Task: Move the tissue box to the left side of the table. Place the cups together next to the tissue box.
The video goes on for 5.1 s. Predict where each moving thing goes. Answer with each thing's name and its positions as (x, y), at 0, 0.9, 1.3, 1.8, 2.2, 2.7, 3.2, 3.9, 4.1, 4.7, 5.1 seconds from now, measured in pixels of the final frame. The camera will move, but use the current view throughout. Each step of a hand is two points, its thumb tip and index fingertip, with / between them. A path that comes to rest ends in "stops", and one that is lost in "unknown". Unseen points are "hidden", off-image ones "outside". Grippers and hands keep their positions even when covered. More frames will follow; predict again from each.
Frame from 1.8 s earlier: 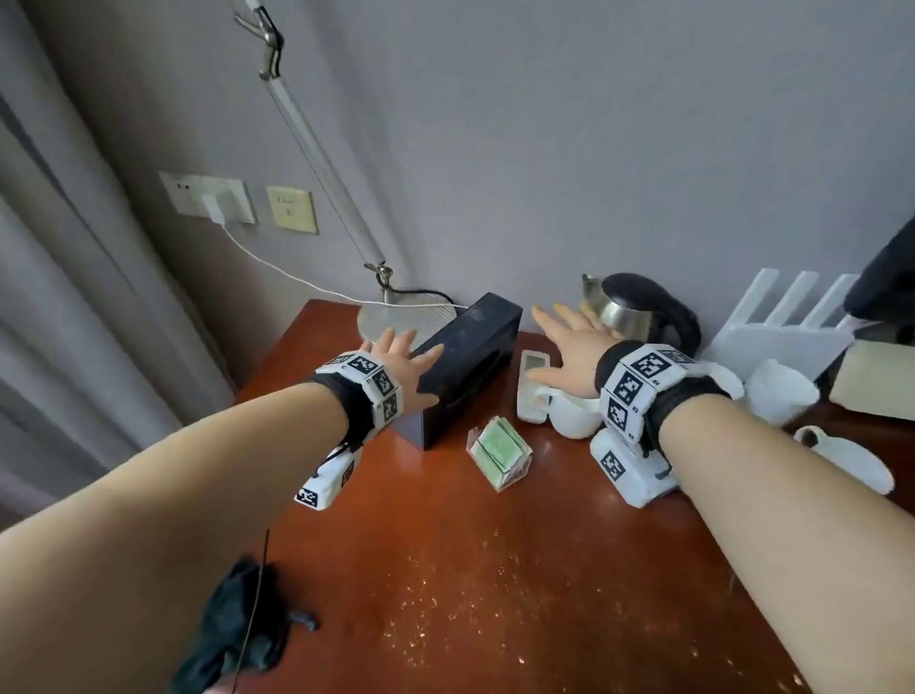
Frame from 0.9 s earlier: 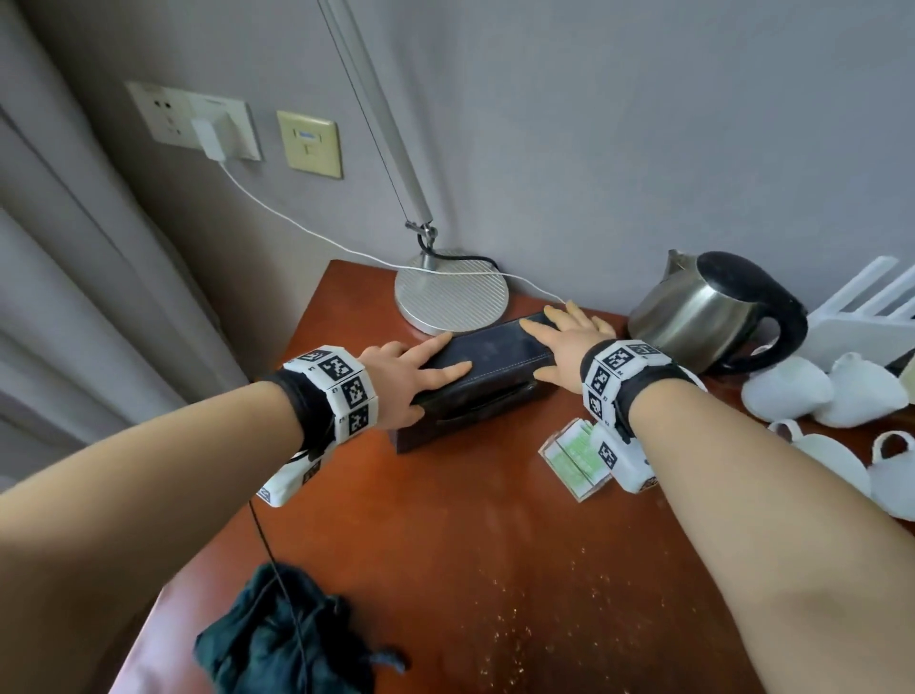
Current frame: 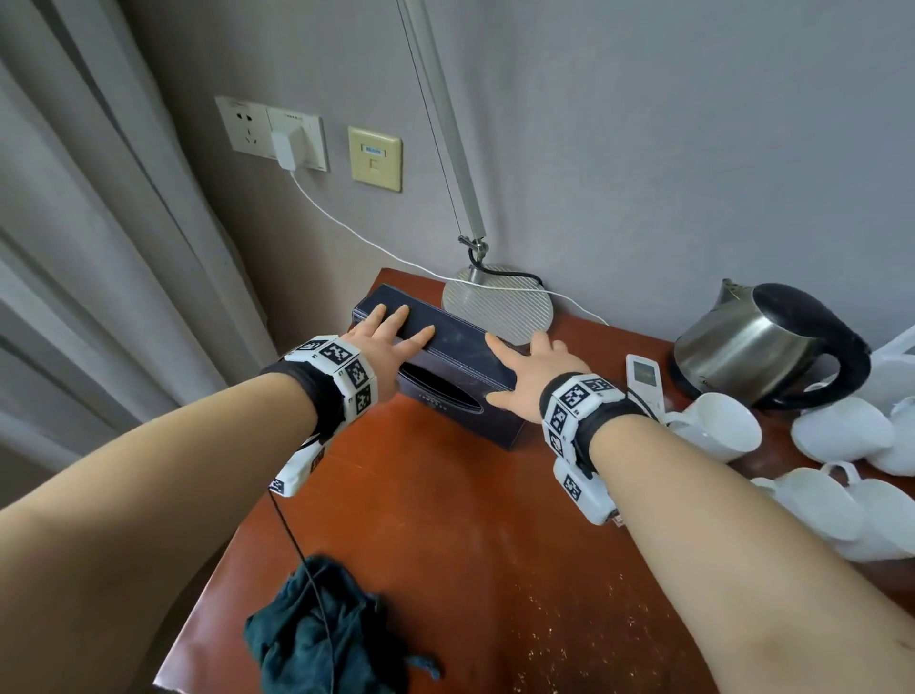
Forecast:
dark tissue box: (443, 363) (419, 308) stops
white cup: (718, 426) (718, 426) (718, 426) (718, 426) (718, 426) (718, 426) (726, 440) (713, 471) (716, 473) (718, 484) (640, 464)
white cup: (815, 501) (815, 501) (815, 501) (815, 501) (815, 501) (815, 501) (798, 501) (782, 503) (776, 501) (823, 504) (753, 474)
left hand: (392, 379)/(428, 323) (361, 314)/(406, 266) (399, 309)/(406, 263) (412, 319)/(406, 265) (516, 362)/(516, 290) (710, 458)/(712, 392) (733, 468)/(744, 400) (749, 513)/(739, 434) (740, 511)/(740, 441) (764, 537)/(785, 443) (687, 525)/(724, 415)
right hand: (487, 389)/(487, 329) (447, 328)/(455, 278) (446, 326)/(456, 276) (452, 331)/(469, 276) (571, 371)/(582, 307) (836, 536)/(813, 445) (805, 523)/(791, 450) (800, 539)/(785, 448) (805, 538)/(782, 453) (860, 552)/(831, 451) (790, 524)/(770, 417)

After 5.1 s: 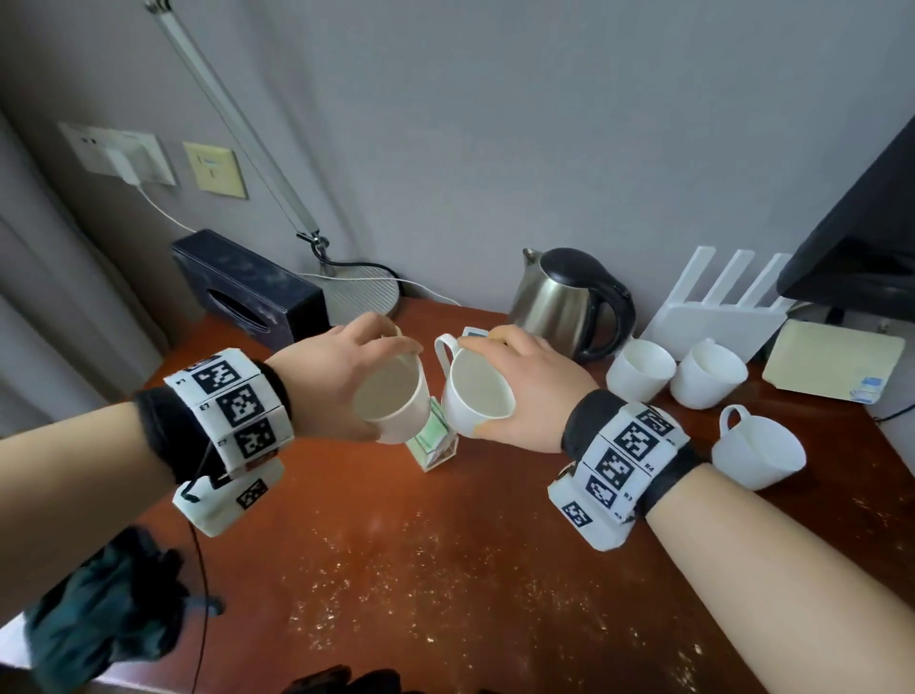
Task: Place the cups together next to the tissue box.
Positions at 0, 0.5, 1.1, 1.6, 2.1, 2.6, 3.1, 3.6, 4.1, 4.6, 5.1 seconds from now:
white cup: (392, 398) (195, 379) (202, 357) (205, 345) (202, 342) (190, 339) stops
white cup: (476, 392) (287, 372) (246, 357) (251, 351) (245, 346) stops
white cup: (648, 440) (648, 440) (648, 440) (648, 440) (648, 440) (648, 440) (648, 440) (648, 440) (643, 442) (630, 455) (618, 457)
white cup: (758, 451) (758, 451) (758, 451) (758, 451) (758, 451) (758, 451) (758, 451) (758, 451) (740, 451) (723, 451) (715, 445)
left hand: (386, 431)/(422, 337) (161, 406)/(203, 318) (161, 366)/(193, 317) (174, 355)/(182, 299) (172, 349)/(180, 283) (248, 370)/(263, 282) (450, 448)/(466, 357) (589, 484)/(611, 408) (687, 467)/(669, 405) (674, 470)/(666, 414) (667, 483)/(661, 415)
right hand: (467, 419)/(455, 334) (255, 399)/(257, 324) (211, 367)/(236, 328) (222, 360)/(234, 319) (221, 354)/(231, 311) (279, 375)/(294, 307) (500, 443)/(504, 370) (703, 494)/(717, 424) (766, 465)/(762, 405) (753, 464)/(742, 410) (746, 459)/(733, 406)

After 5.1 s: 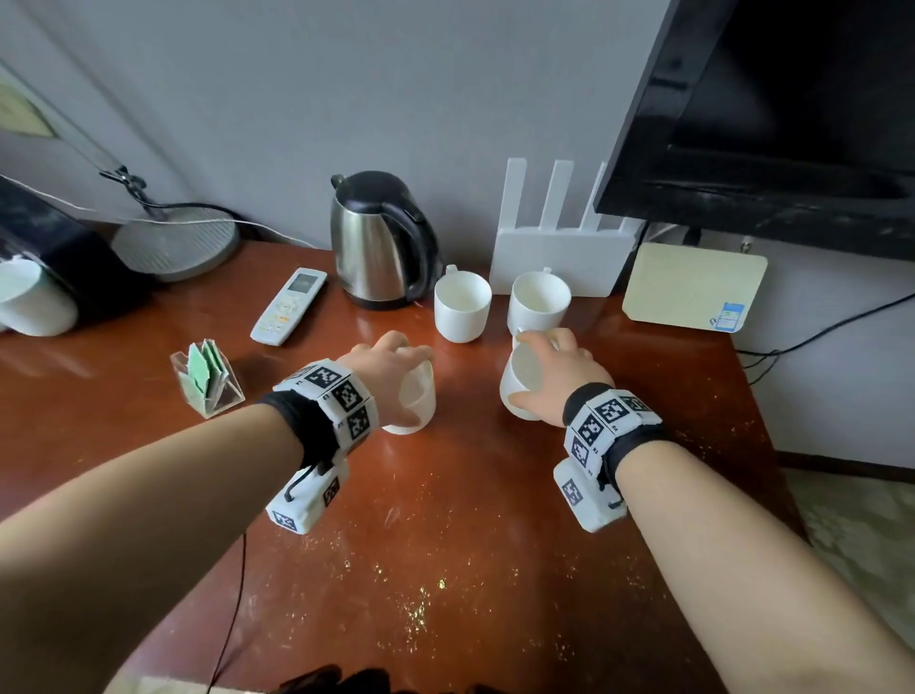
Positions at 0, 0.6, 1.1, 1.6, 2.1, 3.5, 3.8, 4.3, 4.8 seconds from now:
white cup: (412, 396) (221, 377) outside outside outside outside outside outside outside
white cup: (525, 381) (317, 349) (57, 363) outside outside outside stops
left hand: (416, 420)/(433, 349) (199, 414)/(222, 319) outside outside outside outside outside outside (46, 391)/(49, 278)
right hand: (516, 392)/(519, 337) (282, 377)/(289, 288) outside/(2, 301) outside outside outside outside outside (107, 417)/(143, 306)

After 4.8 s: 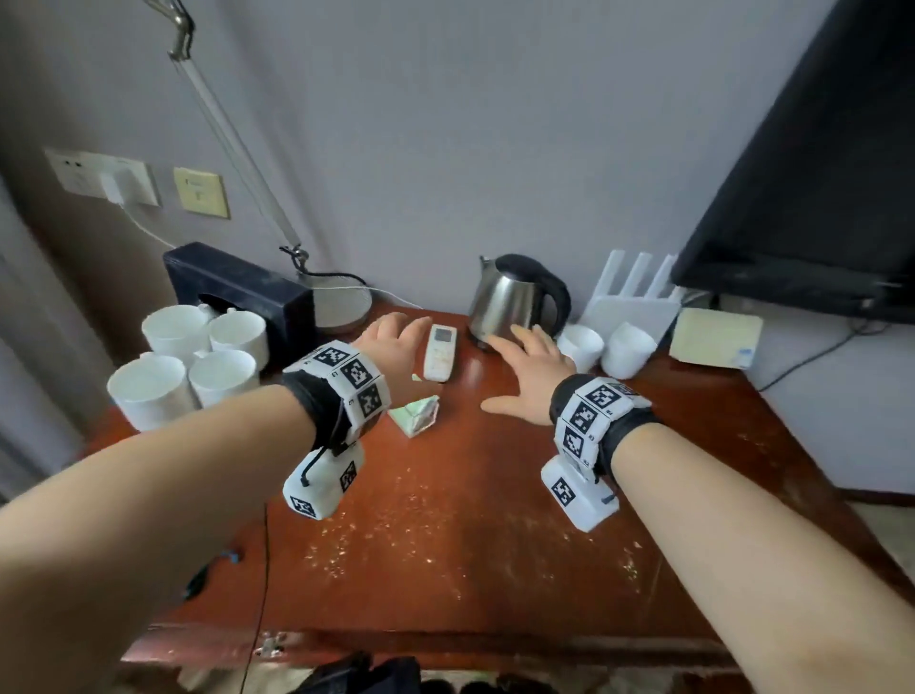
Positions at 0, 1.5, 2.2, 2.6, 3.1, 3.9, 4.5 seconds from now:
white cup: (579, 348) (602, 358) (632, 376) (594, 374) (375, 420) (109, 434) (101, 441)
white cup: (628, 351) (624, 360) (652, 356) (622, 358) (436, 400) (255, 431) (207, 455)
left hand: (439, 383)/(425, 311) (603, 370)/(606, 341) (640, 395)/(622, 347) (598, 394)/(582, 334) (380, 446)/(366, 364) (130, 463)/(106, 384) (119, 467)/(113, 411)
right hand: (479, 401)/(486, 329) (630, 361)/(616, 333) (680, 365)/(652, 323) (656, 374)/(622, 319) (465, 426)/(418, 366) (265, 449)/(205, 403) (188, 467)/(148, 424)

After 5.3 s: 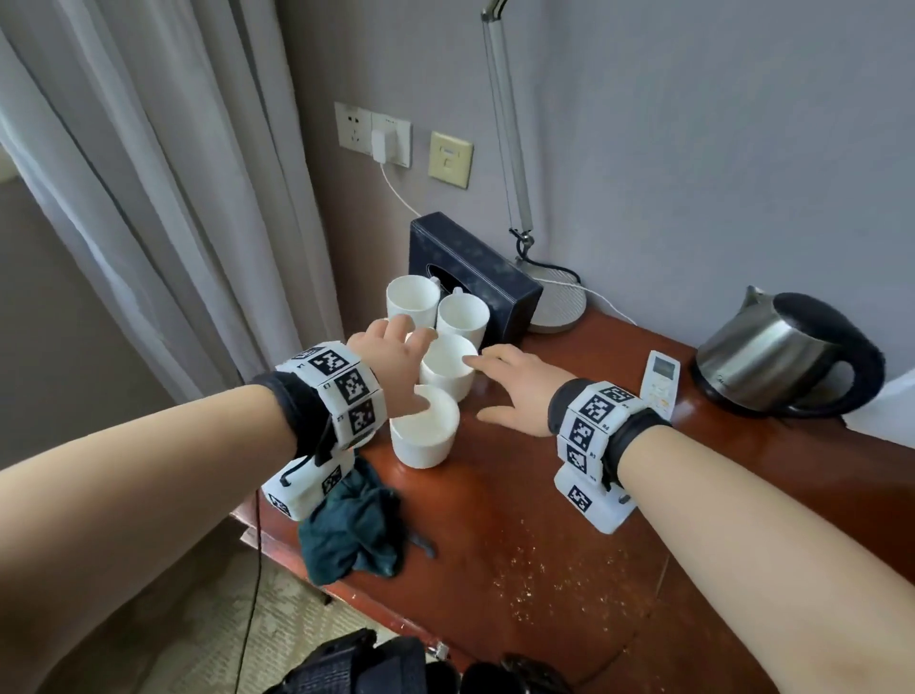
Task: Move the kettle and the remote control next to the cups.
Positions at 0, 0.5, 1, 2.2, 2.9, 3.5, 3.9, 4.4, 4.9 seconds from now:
steel electric kettle: (781, 355) (781, 355) (778, 352) (691, 298) (600, 333) stops
white remote control: (659, 385) (659, 385) (659, 385) (659, 385) (659, 385) (659, 385) (660, 377) (674, 409) (610, 422)
clear holder with green tea packets: (627, 443) (627, 443) (627, 443) (627, 443) (627, 443) (627, 443) (634, 442) (593, 455) (528, 439)
left hand: (431, 395)/(433, 326) (659, 427)/(653, 362) (752, 353)/(737, 295) (715, 295)/(688, 218) (610, 330)/(580, 270) (585, 356)/(534, 283) (653, 470)/(625, 395) (605, 467)/(593, 415) (519, 452)/(533, 405)
right hand: (474, 410)/(464, 352) (748, 421)/(738, 379) (861, 373)/(878, 336) (785, 301)/(780, 264) (665, 328)/(654, 297) (671, 385)/(672, 365) (647, 417)/(646, 423) (702, 452)/(698, 409) (662, 461)/(644, 423)

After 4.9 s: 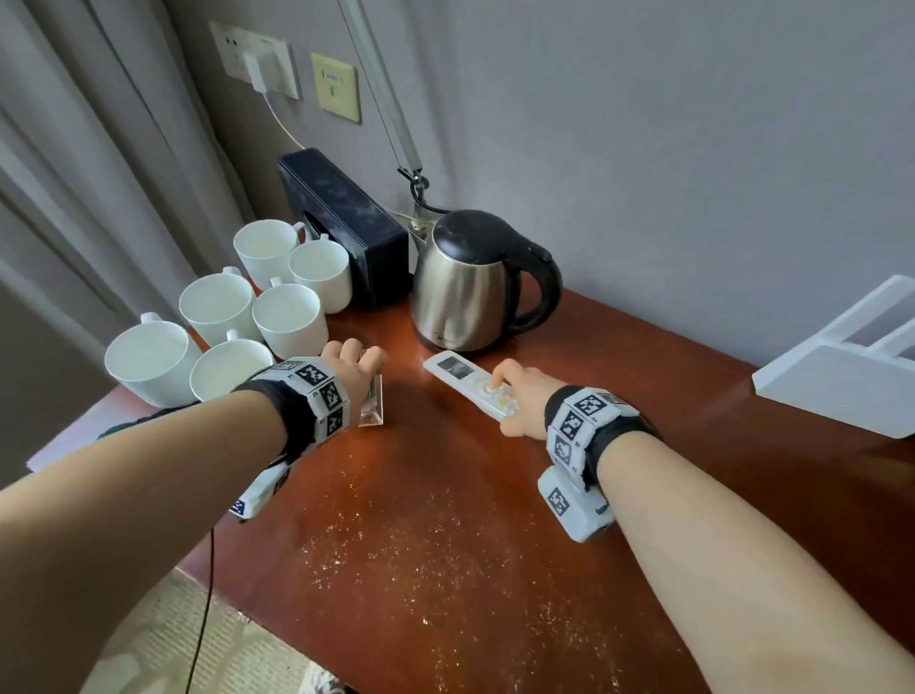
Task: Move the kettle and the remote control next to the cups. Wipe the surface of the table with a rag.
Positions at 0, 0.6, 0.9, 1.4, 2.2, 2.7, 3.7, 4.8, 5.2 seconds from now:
white remote control: (470, 384) (414, 355) (409, 355) (416, 362) stops
clear holder with green tea packets: (370, 401) (362, 390) (358, 384) (351, 375) stops
dark teal rag: (207, 421) (207, 421) (207, 421) (52, 543) (81, 556) (171, 668) (250, 684) outside (349, 554)
left hand: (351, 415)/(376, 364) (355, 393)/(392, 338) (355, 413)/(395, 359) (189, 502)/(210, 451) (150, 505)/(165, 442) (249, 551)/(268, 460) (292, 574)/(291, 490) (341, 610)/(333, 530) (342, 607)/(338, 527)
right hand: (505, 427)/(497, 386) (451, 386)/(432, 362) (426, 403)/(423, 387) (358, 515)/(359, 498) (181, 539)/(198, 473) (319, 597)/(326, 551) (349, 655)/(351, 605) (445, 630)/(449, 570) (381, 509)/(402, 480)

